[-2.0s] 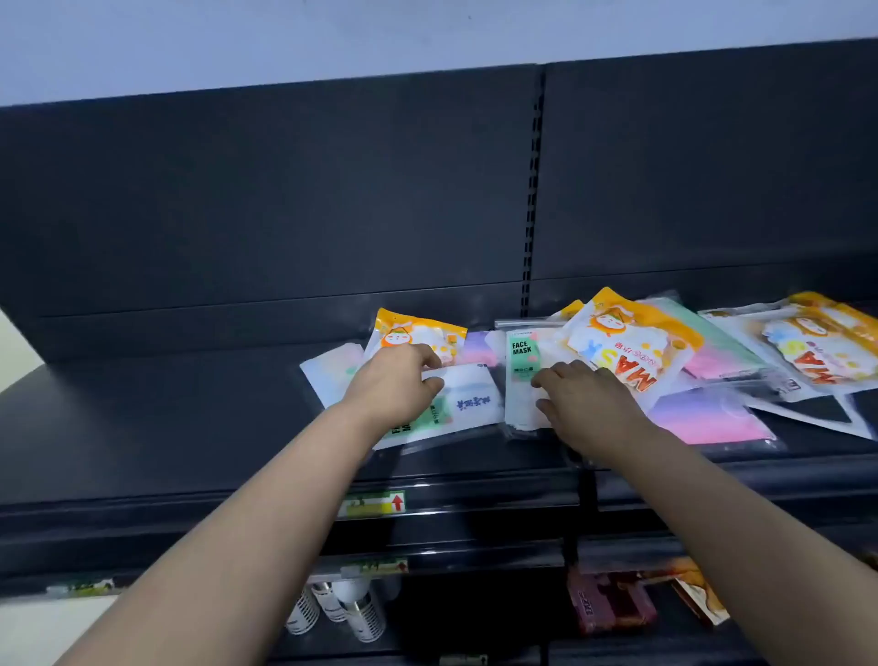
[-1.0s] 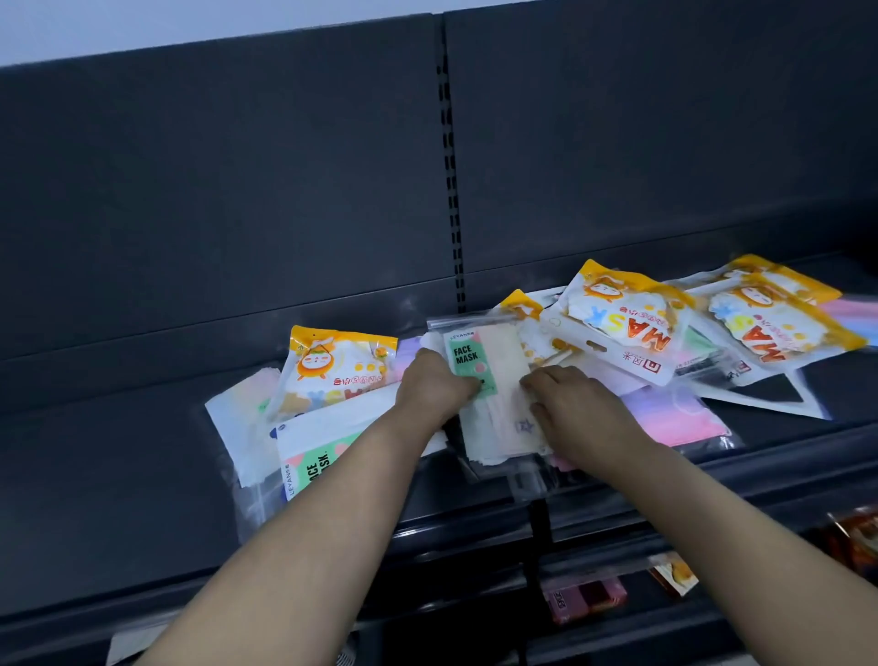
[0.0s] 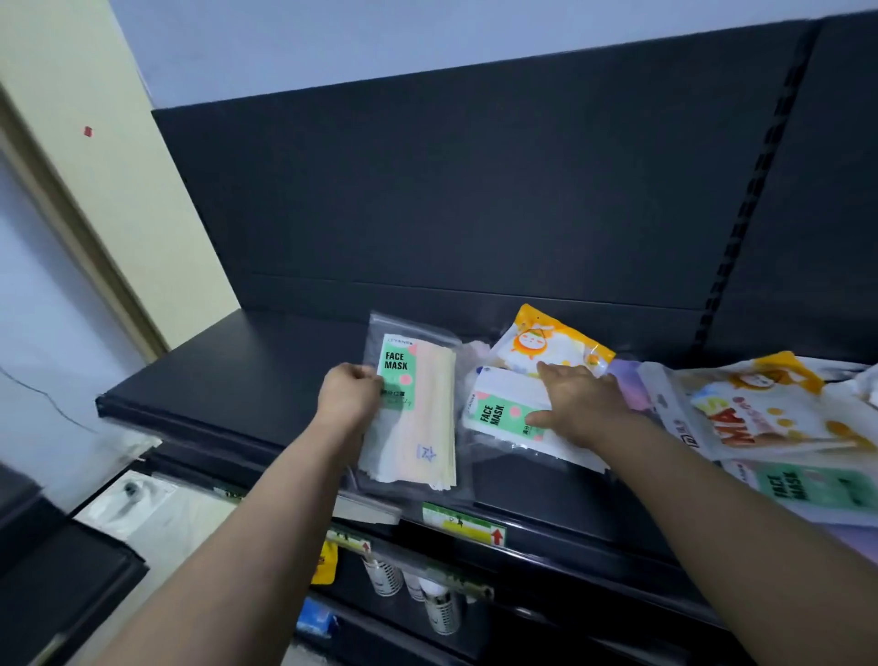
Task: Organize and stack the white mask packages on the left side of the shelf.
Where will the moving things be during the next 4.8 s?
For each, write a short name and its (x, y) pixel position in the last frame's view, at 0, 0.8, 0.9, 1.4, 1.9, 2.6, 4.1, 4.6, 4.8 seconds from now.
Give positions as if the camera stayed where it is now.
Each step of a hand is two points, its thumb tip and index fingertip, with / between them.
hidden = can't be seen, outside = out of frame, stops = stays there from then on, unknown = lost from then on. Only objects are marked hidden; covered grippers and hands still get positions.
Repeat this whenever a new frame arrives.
beige face mask pack with green label: (414, 409) (279, 362) (254, 357) (241, 356) hidden hidden hidden hidden hidden
white face mask pack with blue lettering: (524, 417) (343, 344) (311, 340) (267, 335) (219, 351) (228, 355) stops
pale pink-white face mask pack with green label: (476, 360) (476, 360) (476, 360) (476, 360) (476, 360) (453, 356) (382, 407) (440, 350) (418, 337)
pale green-lilac face mask pack with green label: hidden hidden hidden hidden hidden (525, 425) (525, 425) (505, 402) (455, 389)
left hand: (375, 382)/(384, 383) (250, 347)/(264, 342) (229, 340)/(242, 336) (212, 345)/(222, 341) (179, 317)/(196, 316) (329, 330)/(344, 330) (371, 399)/(371, 371) (419, 325)/(403, 329) (398, 313)/(384, 320)
right hand: (523, 413)/(541, 361) (396, 339)/(385, 324) (364, 336)/(355, 322) (305, 327)/(317, 293) (227, 349)/(254, 328) (400, 378)/(407, 367) (454, 397)/(449, 377) (495, 422)/(496, 400) (458, 403)/(448, 376)

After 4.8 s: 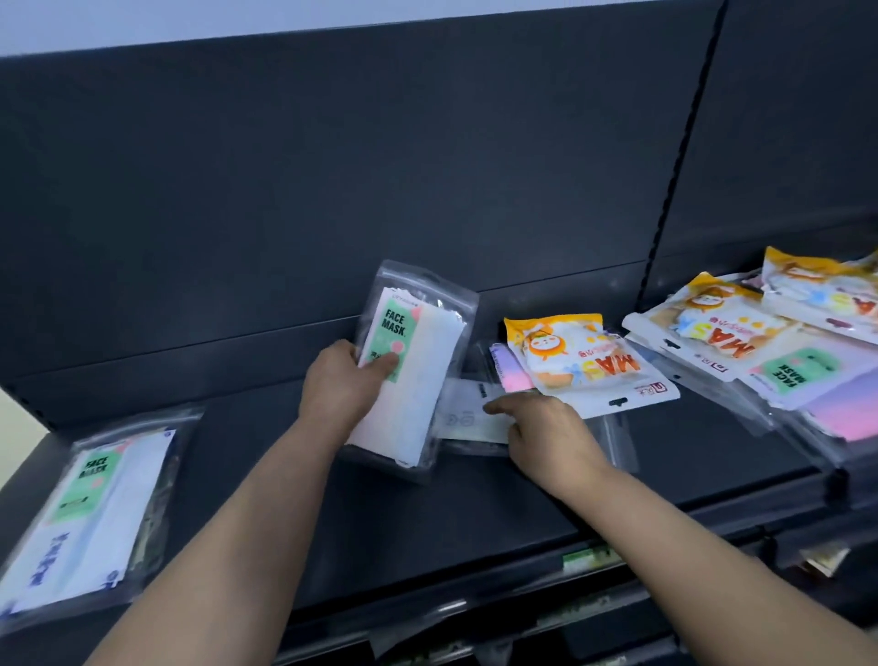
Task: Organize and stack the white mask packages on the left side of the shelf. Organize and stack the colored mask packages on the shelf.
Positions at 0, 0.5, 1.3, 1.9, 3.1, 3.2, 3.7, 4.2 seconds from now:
pale pink-white face mask pack with green label: (409, 371) (361, 416) (174, 459) (120, 503) hidden hidden hidden hidden
pale green-lilac face mask pack with green label: (473, 412) (442, 457) (346, 428) (253, 437) (118, 469) stops
purple-pink gradient mask pack: (510, 368) (510, 368) (510, 368) (510, 368) (510, 368) (510, 368) (510, 368) (559, 357)
orange cartoon kids' mask pack: (587, 363) (587, 363) (587, 363) (587, 363) (587, 363) (587, 363) (572, 362) (624, 373)
left hand: (394, 350)/(371, 365) (346, 389)/(323, 405) (95, 481)/(87, 430) (32, 501)/(29, 469) (248, 420)/(258, 402) (317, 411)/(325, 393) (507, 380)/(520, 369) (542, 365)/(548, 338)
right hand: (524, 426)/(485, 400) (448, 446)/(461, 414) (363, 408)/(342, 364) (222, 443)/(216, 389) (365, 453)/(363, 419) (432, 445)/(430, 412) (602, 398)/(586, 363) (681, 368)/(660, 345)

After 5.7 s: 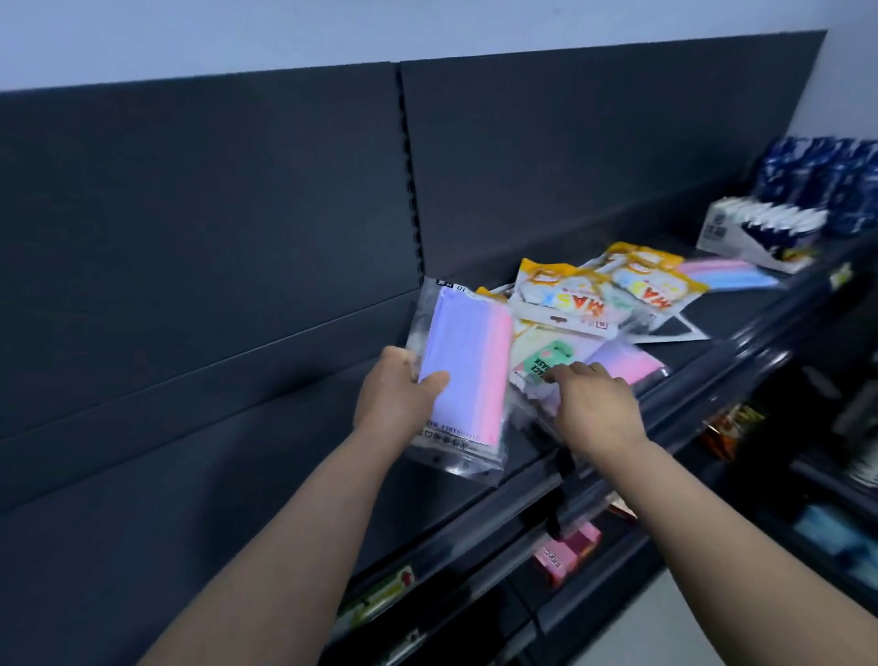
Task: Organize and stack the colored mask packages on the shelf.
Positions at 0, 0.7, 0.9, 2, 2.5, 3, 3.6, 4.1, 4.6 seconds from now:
purple-pink gradient mask pack: (464, 373) (477, 347) (481, 351) (299, 378) (49, 569) outside hidden hidden hidden
purple-pink gradient mask pack marked 10: (620, 365) (549, 407) (548, 395) (445, 364) (259, 473) (141, 519) (52, 578) (4, 568) (4, 568)
left hand: (442, 369)/(418, 367) (465, 346)/(439, 347) (471, 349)/(440, 345) (287, 392)/(255, 408) outside outside outside (320, 425)/(339, 417) (654, 351)/(641, 331)
right hand: (565, 402)/(550, 373) (600, 372)/(586, 364) (607, 383)/(571, 362) (473, 326)/(472, 299) (259, 441)/(218, 401) (119, 515)/(99, 460) (35, 551)/(58, 520) (418, 439)/(402, 411) (787, 365)/(754, 346)

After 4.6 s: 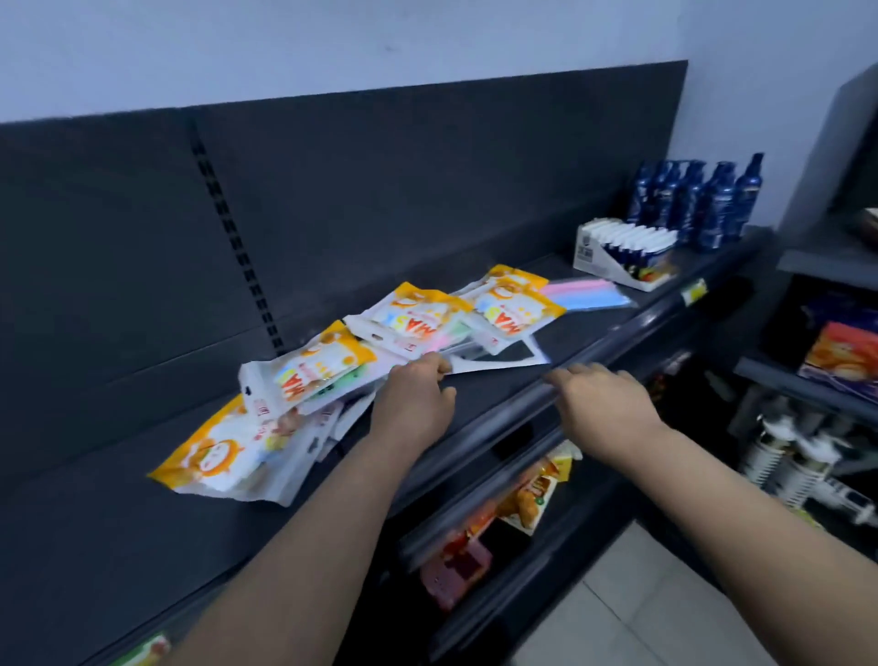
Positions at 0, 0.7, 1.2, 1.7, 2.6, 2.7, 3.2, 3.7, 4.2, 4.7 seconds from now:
blue-pink gradient mask pack: (583, 294) (583, 294) (559, 299) (571, 313) (527, 269) (516, 279) (482, 290) (480, 300) (473, 312) (307, 385)
pink-green gradient mask pack: (459, 332) (459, 332) (459, 332) (459, 332) (459, 332) (459, 332) (459, 332) (436, 315) (413, 293) (243, 403)
orange cartoon kids' mask pack: (412, 320) (412, 320) (412, 320) (412, 320) (412, 320) (412, 320) (414, 317) (529, 308) stops
orange cartoon kids' mask pack: (505, 312) (505, 312) (505, 312) (524, 312) (566, 318) stops
left hand: (449, 386)/(445, 365) (548, 294)/(547, 285) (528, 276)/(528, 272) (521, 279)/(518, 278) (504, 298)/(511, 289) (480, 298)/(471, 287) (404, 332)/(376, 327) (406, 322)/(388, 327) (409, 299)/(385, 309) (240, 420)/(186, 420)
right hand: (568, 395)/(547, 375) (631, 315)/(610, 302) (582, 284)/(570, 276) (563, 287)/(560, 279) (543, 244)/(534, 251) (530, 251)/(523, 255) (505, 258)/(495, 251) (500, 268)/(489, 261) (498, 282)/(479, 267) (350, 353)/(324, 328)

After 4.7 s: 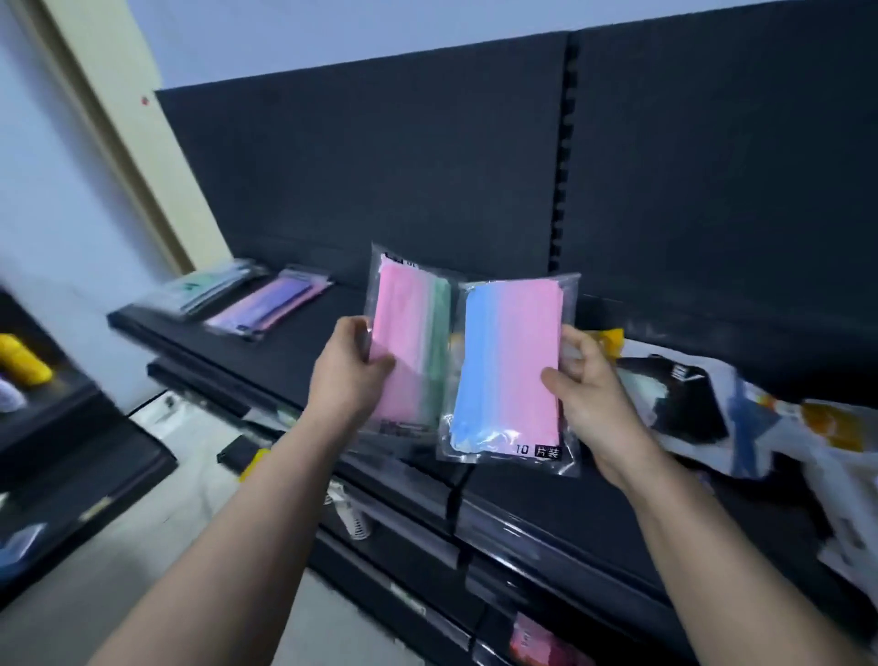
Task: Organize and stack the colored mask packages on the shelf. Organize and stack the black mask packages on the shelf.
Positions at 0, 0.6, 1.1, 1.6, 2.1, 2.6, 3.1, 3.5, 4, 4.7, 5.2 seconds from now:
blue-pink gradient mask pack: (510, 368) (322, 348) (320, 301) (321, 290) (292, 306) (288, 294) stops
pink-green gradient mask pack: (409, 346) (181, 367) (218, 295) (251, 288) hidden hidden hidden hidden hidden hidden hidden
lilac-mint face mask pack with green label: (557, 395) (557, 395) (557, 395) (557, 395) (557, 395) (557, 395) (557, 395) (557, 395) (557, 395) (595, 439) (697, 371)
orange cartoon kids' mask pack: (540, 355) (540, 355) (540, 355) (540, 355) (540, 355) (540, 355) (540, 355) (540, 355) (532, 345) (539, 346) (479, 346)
left hand: (400, 356)/(379, 329) (148, 386)/(158, 352) (193, 301)/(198, 277) (247, 294)/(247, 286) (214, 273)/(229, 267) (270, 279)/(285, 276) (381, 376)/(405, 373) (483, 423)/(508, 417) (551, 328)/(584, 324) (574, 353)/(557, 351) (514, 379)/(523, 351)
right hand: (547, 375)/(546, 331) (310, 339)/(327, 312) (306, 288)/(322, 265) (301, 275)/(312, 252) (264, 285)/(274, 278) (304, 334)/(323, 319) (433, 462)/(448, 442) (561, 539)/(575, 492) (645, 438)/(644, 401) (625, 414)/(651, 386) (777, 378)/(789, 367)

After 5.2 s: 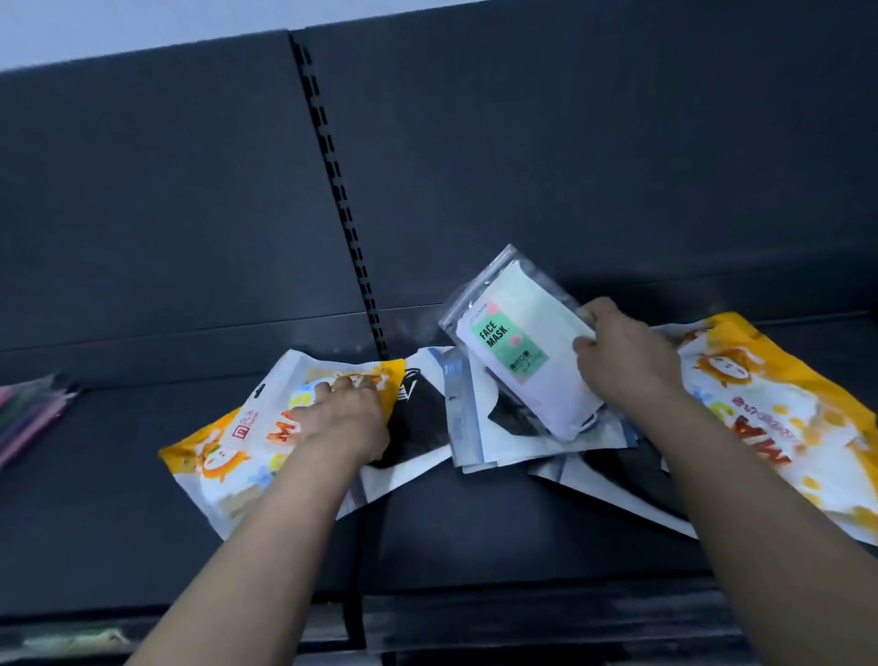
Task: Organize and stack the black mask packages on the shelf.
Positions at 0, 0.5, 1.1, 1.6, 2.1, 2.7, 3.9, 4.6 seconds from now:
lilac-mint face mask pack with green label: (528, 350) (684, 381) (758, 363) (667, 356) (504, 390) (522, 388) (70, 499) outside
black UKE mask pack: (624, 483) (624, 483) (624, 483) (624, 483) (624, 483) (663, 462) (242, 445) (38, 484)
black UKE mask pack: (501, 419) (553, 394) (505, 382) (451, 393) (441, 398) (427, 405) (427, 405) hidden
left hand: (368, 425)/(365, 389) (542, 402)/(549, 375) (561, 414)/(560, 382) (539, 399)/(540, 399) (479, 365)/(461, 347) (497, 361)/(482, 342) (15, 500)/outside outside
right hand: (584, 333)/(587, 320) (759, 385)/(760, 358) (837, 368)/(835, 343) (720, 351)/(723, 331) (645, 427)/(637, 402) (629, 446)/(656, 359) (301, 387)/(316, 359) (110, 451)/(152, 401)

